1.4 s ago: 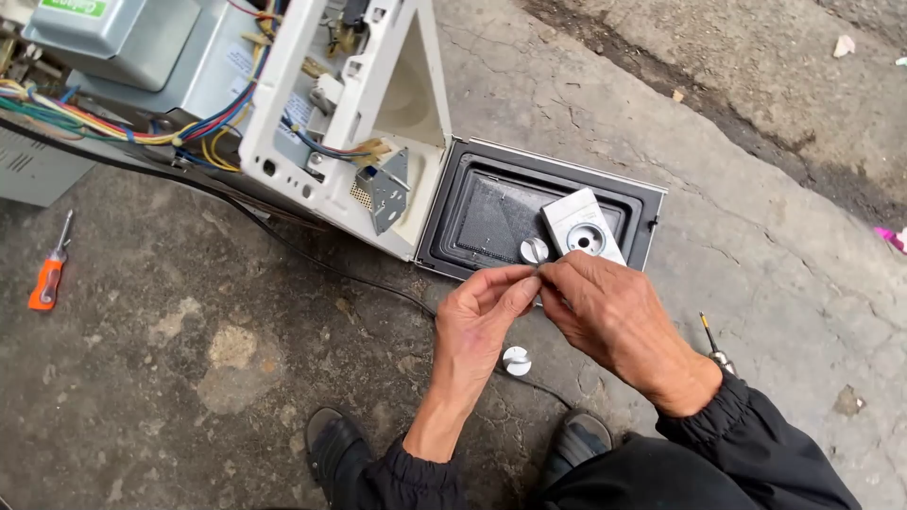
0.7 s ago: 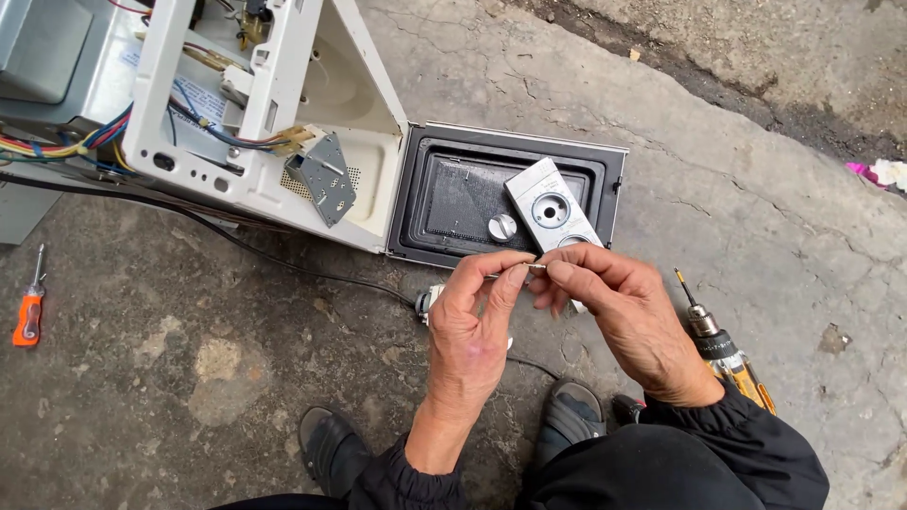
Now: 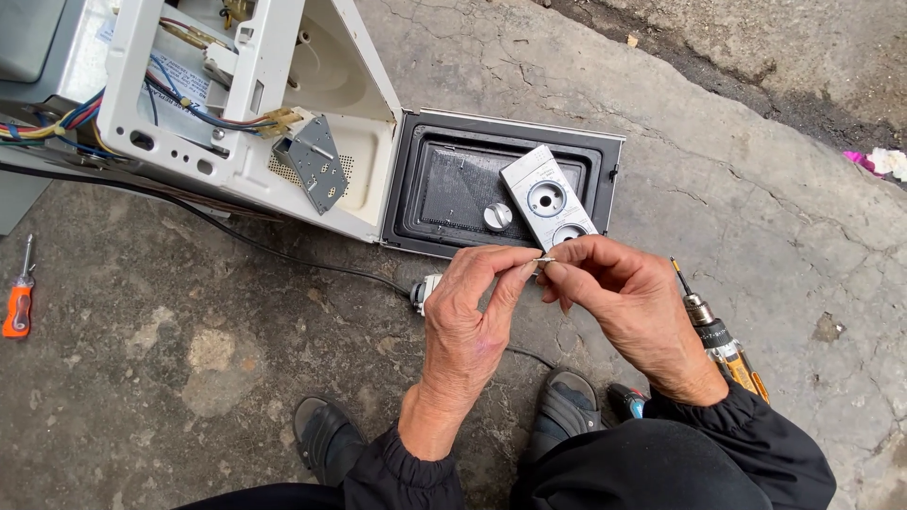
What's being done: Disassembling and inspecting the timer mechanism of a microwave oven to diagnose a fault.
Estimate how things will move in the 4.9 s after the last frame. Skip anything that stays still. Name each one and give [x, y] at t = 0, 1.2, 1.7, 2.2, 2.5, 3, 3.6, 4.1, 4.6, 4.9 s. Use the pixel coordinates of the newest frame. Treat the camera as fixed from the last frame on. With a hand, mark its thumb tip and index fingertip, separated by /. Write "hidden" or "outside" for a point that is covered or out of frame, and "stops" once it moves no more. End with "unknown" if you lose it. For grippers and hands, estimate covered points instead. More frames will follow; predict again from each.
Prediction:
tiny metal contact piece: [544, 259] [562, 261] [567, 269] [553, 271] [552, 270] [557, 270] [523, 263] [518, 264] [524, 264] [534, 273]
left hand: [526, 262]/[536, 254] [555, 262]/[554, 263] [554, 247]/[552, 282] [534, 243]/[549, 302] [539, 254]/[538, 284] [545, 264]/[542, 280] [511, 245]/[525, 276] [506, 244]/[519, 281] [507, 243]/[519, 281] [515, 249]/[529, 289]
right hand: [549, 267]/[543, 264] [566, 266]/[564, 260] [573, 272]/[575, 267] [566, 273]/[567, 268] [560, 275]/[561, 270] [562, 275]/[562, 271] [567, 273]/[551, 271] [575, 267]/[553, 281] [545, 315]/[536, 261] [544, 282]/[538, 263]

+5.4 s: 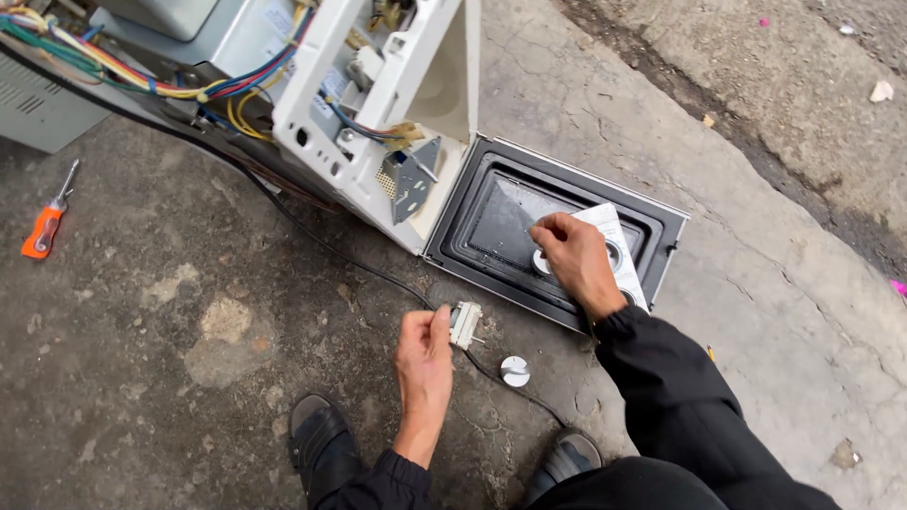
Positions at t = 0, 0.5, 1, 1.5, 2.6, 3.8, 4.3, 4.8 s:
white timer mechanism with metal bell: [463, 324] [460, 321] [496, 308] [563, 332] [541, 346] [542, 339] [538, 330] [533, 328]
left hand: [442, 314]/[441, 330] [473, 333]/[442, 305] [506, 320]/[475, 281] [554, 351]/[524, 291] [568, 364]/[556, 332] [545, 351]/[527, 320] [554, 348]/[521, 299] [552, 352]/[517, 303]
right hand: [533, 229]/[533, 240] [564, 218]/[553, 249] [521, 307]/[518, 290] [579, 347]/[578, 289] [570, 380]/[566, 335] [564, 370]/[564, 331] [566, 363]/[562, 321] [565, 361]/[564, 325]

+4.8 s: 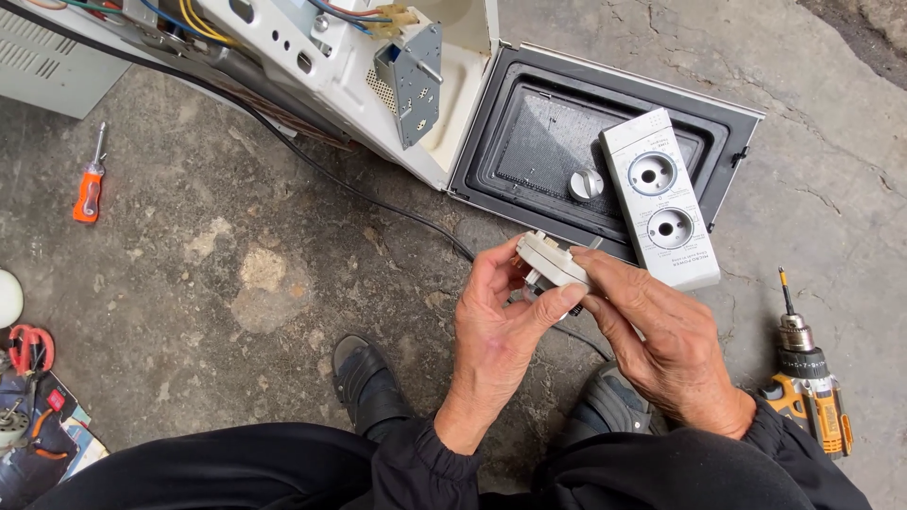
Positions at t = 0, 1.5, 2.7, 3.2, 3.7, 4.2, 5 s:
white timer mechanism with metal bell: [551, 268] [579, 276] [579, 281] [582, 283] [589, 286] [590, 288] [580, 294]
left hand: [569, 293]/[532, 242] [588, 308]/[562, 243] [560, 282]/[554, 241] [539, 275]/[549, 248] [553, 284]/[555, 251] [560, 289]/[552, 253] [558, 302]/[556, 251]
right hand: [584, 301]/[582, 263] [609, 304]/[612, 265] [608, 296]/[604, 266] [621, 283]/[605, 266] [627, 275]/[602, 268] [625, 277]/[600, 272] [609, 271]/[587, 264]

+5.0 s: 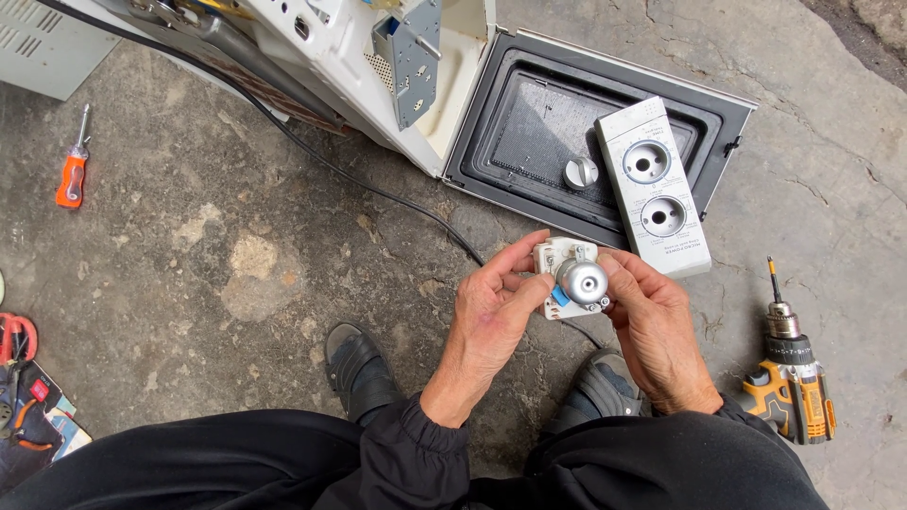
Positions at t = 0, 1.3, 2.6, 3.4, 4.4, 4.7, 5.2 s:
white timer mechanism with metal bell: [572, 278] [504, 242] [490, 245] [483, 242] [463, 229] [449, 204] [458, 210]
silver control panel with two dial holes: [653, 187] [653, 187] [643, 182] [645, 188] [642, 151] stops
grey metal mounting plate with wired switch: [411, 64] [411, 64] [411, 64] [411, 64] [411, 64] [411, 64] [452, 36]
left hand: [551, 285]/[549, 235] [492, 230]/[484, 208] [435, 217]/[499, 203] [431, 208]/[494, 195] [410, 214]/[463, 193] [400, 194]/[436, 176] [414, 185]/[450, 180]
right hand: [601, 254]/[580, 248] [612, 246]/[616, 215] [613, 219]/[669, 169] [601, 231]/[689, 178] [562, 186]/[580, 137] [403, 92]/[448, 3] [429, 76]/[488, 9]

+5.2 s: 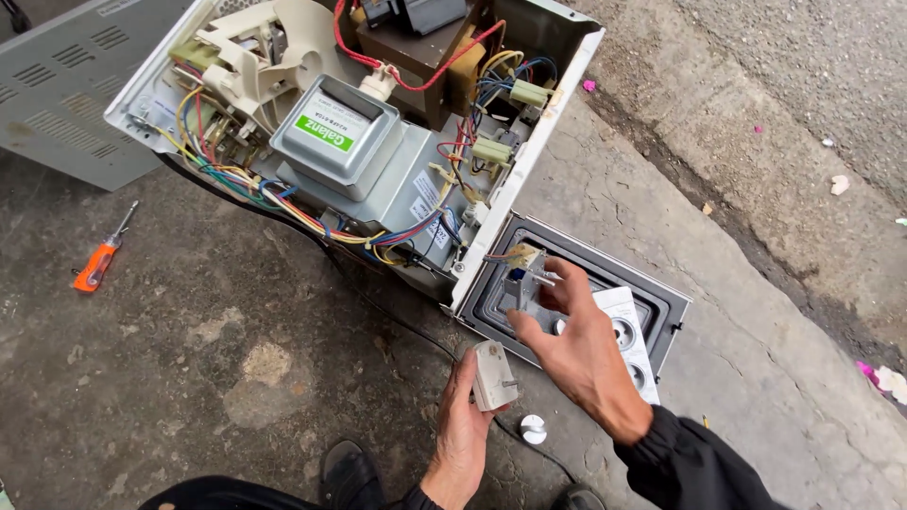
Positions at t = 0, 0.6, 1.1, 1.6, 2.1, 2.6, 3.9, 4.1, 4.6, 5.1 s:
white timer mechanism with metal bell: [493, 375] [535, 355] hidden hidden hidden [548, 366] [558, 377] stops
grey metal mounting plate with wired switch: [523, 283] [572, 331] [562, 336] [561, 341] [564, 350] [577, 346] [585, 331] stops
left hand: [466, 357]/[483, 345] [513, 326]/[553, 310] [522, 337]/[557, 315] [528, 362]/[545, 313] [524, 355]/[567, 332] [559, 365]/[571, 325] [545, 374]/[559, 340] [549, 375]/[562, 343] [550, 377]/[565, 343] [555, 376]/[551, 351]
right hand: [511, 314]/[543, 263] [562, 372]/[619, 302] [562, 402]/[620, 324] [702, 409]/[717, 348] [558, 446]/[610, 365] [581, 426]/[617, 360] [638, 372]/[607, 381] [639, 371]/[611, 365] [637, 375]/[613, 354] [636, 380]/[613, 350]

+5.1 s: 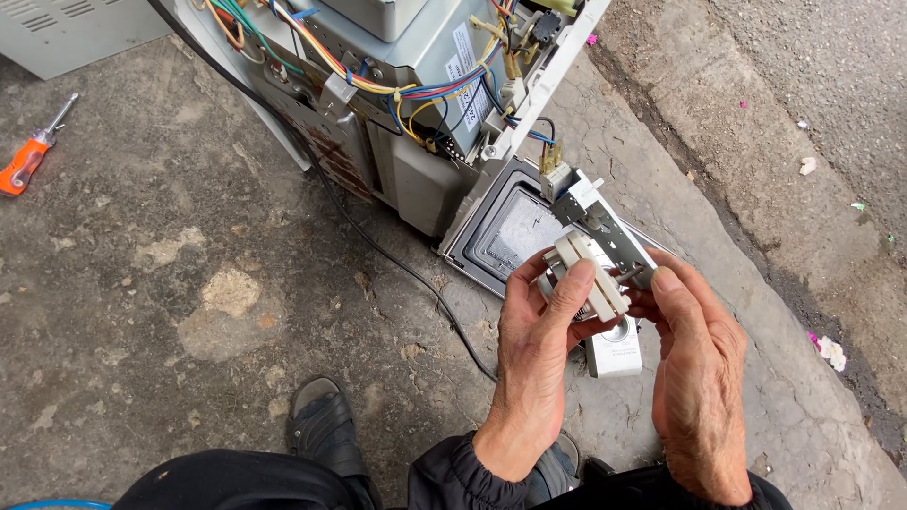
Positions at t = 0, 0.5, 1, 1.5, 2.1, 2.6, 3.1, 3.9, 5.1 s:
white timer mechanism with metal bell: [585, 278] [585, 277] [579, 269] [562, 271] [557, 289] hidden hidden hidden hidden
grey metal mounting plate with wired switch: [607, 229] [600, 234] [591, 229] [589, 237] [582, 247] [578, 248] [587, 251] [588, 252] [567, 258]
left hand: [583, 265]/[567, 255] [582, 267]/[569, 249] [580, 267]/[568, 235] [557, 270]/[561, 230] [541, 255]/[586, 241] [540, 253]/[579, 230] [585, 287]/[585, 238] [588, 286]/[588, 257] [562, 286]/[566, 254]
right hand: [662, 279]/[633, 255] [639, 294]/[624, 268] [623, 302]/[613, 272] [592, 314]/[616, 266] [580, 323]/[613, 274] [578, 332]/[621, 281] [577, 328]/[630, 285] [573, 332]/[629, 290] [595, 309]/[584, 281]

